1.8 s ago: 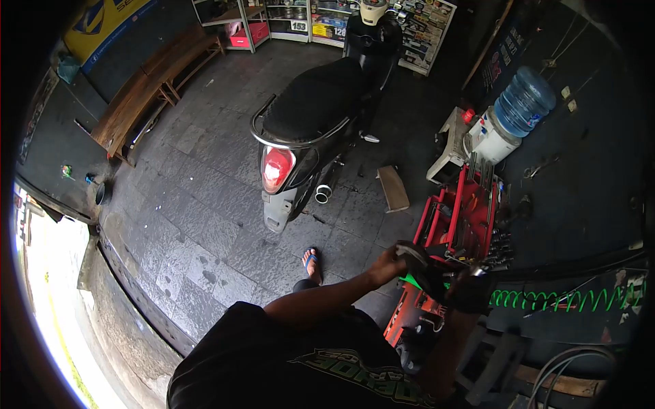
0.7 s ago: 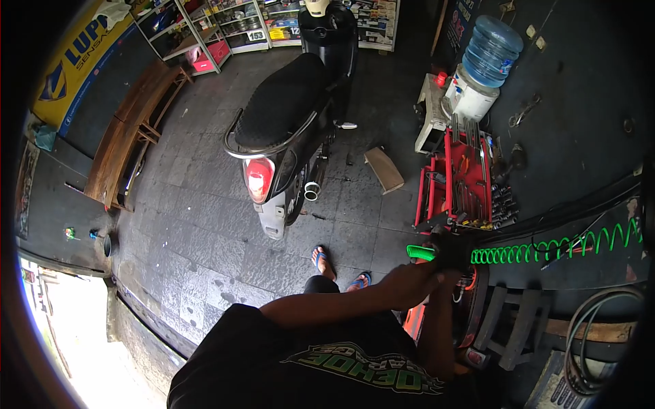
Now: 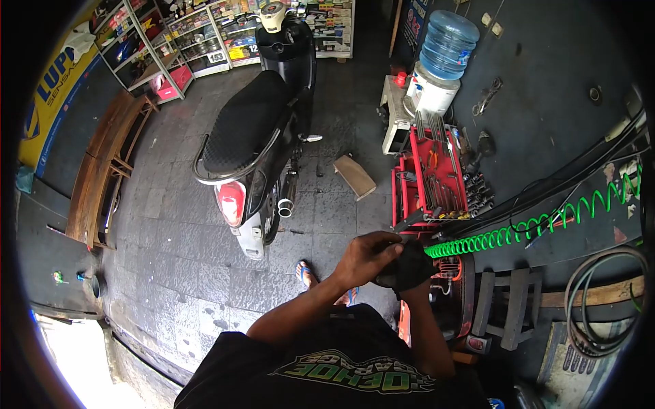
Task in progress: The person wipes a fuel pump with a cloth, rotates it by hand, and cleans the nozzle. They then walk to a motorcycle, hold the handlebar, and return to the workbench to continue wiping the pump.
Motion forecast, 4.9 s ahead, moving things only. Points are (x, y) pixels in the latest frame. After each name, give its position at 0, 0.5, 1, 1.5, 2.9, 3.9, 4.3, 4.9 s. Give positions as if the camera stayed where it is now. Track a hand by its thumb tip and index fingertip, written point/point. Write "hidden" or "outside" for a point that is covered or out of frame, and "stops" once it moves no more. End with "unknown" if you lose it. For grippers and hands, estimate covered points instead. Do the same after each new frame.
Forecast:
small metal fuel pump: hidden (375, 252) (358, 243) (373, 237) (365, 247) (318, 141) (276, 112) (266, 75)
dark cloth rag: (405, 266) (433, 250) (384, 271) (402, 268) (399, 273) (334, 143) (293, 108) (280, 69)
left hand: (399, 247)/(397, 237) (381, 235)/(369, 236) (387, 246)/(375, 247) (390, 230)/(386, 239) (390, 245)/(403, 241) (330, 137)/(331, 135) (287, 105)/(288, 106) (273, 69)/(272, 72)
right hand: (392, 257)/(398, 249) (415, 248)/(419, 239) (376, 275)/(381, 250) (383, 267)/(388, 259) (387, 255)/(383, 246) (345, 143)/(345, 136) (345, 62)/(344, 66) (321, 11)/(323, 12)

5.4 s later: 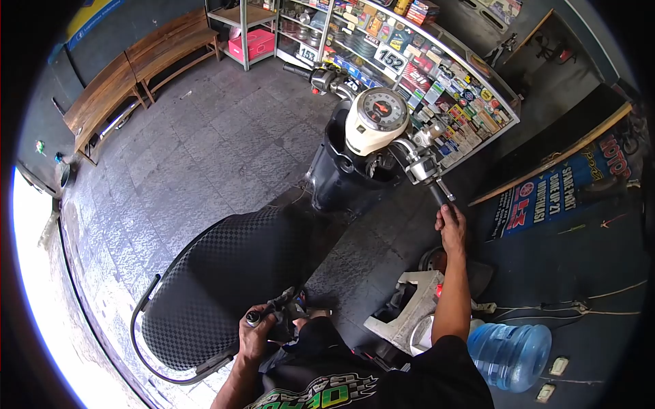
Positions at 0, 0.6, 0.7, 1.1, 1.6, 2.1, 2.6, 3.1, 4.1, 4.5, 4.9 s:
dark cloth rag: (283, 317) (282, 319) (282, 319) (281, 319) (281, 318) (281, 316) (278, 312) stops
right hand: (445, 203)/(441, 205) (428, 191)/(431, 194) (424, 191)/(429, 195) (426, 190)/(432, 194) (425, 190)/(432, 195) (423, 189)/(427, 192) (423, 187)/(426, 191) (423, 188)/(426, 190) (424, 185)/(431, 185) stops

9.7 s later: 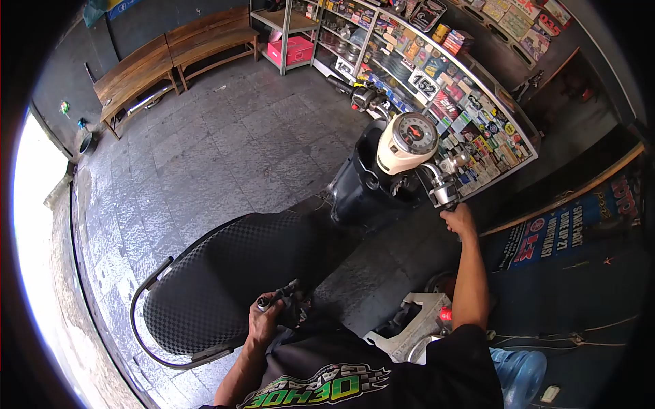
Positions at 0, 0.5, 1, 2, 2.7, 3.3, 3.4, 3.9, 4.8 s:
small metal fuel pump: (266, 303) (268, 301) (287, 286) (255, 365) outside outside outside hidden hidden
dark cloth rag: (293, 305) (297, 305) (311, 274) (279, 371) (280, 408) outside outside outside outside
left hand: (280, 300)/(284, 294) (283, 298)/(286, 293) (301, 279)/(294, 259) (273, 373)/(287, 333) (270, 396)/(276, 380) outside outside outside outside
right hand: (445, 212)/(448, 216) (443, 210)/(454, 208) (313, 285)/(310, 267) (292, 358)/(287, 341) outside/(279, 407) outside outside outside outside

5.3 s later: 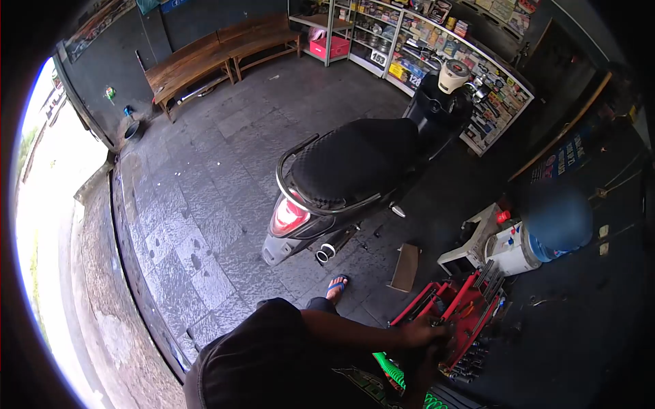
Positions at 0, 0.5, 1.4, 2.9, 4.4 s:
small metal fuel pump: hidden hidden (431, 305) (442, 336) (499, 268)
dark cloth rag: (430, 348) (441, 347) (438, 339) (445, 343) (503, 282)
left hand: (446, 329)/(449, 329) (446, 330)/(450, 323) (445, 308)/(447, 310) (451, 348)/(458, 336) (506, 264)/(502, 269)
right hand: (427, 342)/(433, 331) (432, 340)/(444, 331) (435, 343)/(434, 341) (451, 346)/(440, 338) (513, 278)/(507, 276)

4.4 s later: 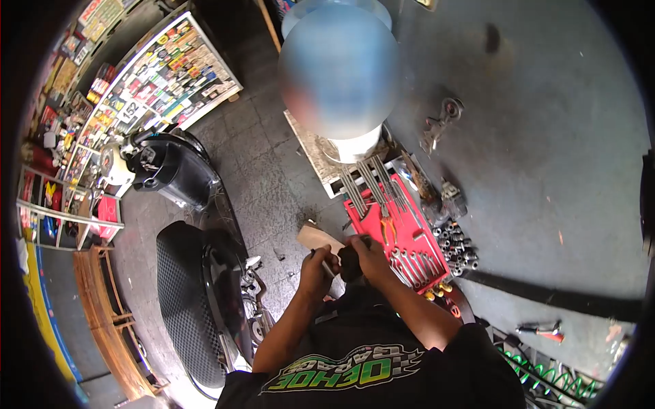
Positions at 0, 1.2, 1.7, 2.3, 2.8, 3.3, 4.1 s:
small metal fuel pump: (325, 267) (319, 342) outside outside outside hidden hidden
dark cloth rag: (351, 260) (340, 322) outside outside outside outside outside
left hand: (326, 246)/(330, 256) (310, 328)/(318, 335) (382, 407)/(398, 403) outside outside outside outside
right hand: (356, 236)/(349, 238) (357, 307)/(337, 312) outside/(394, 404) outside outside outside outside

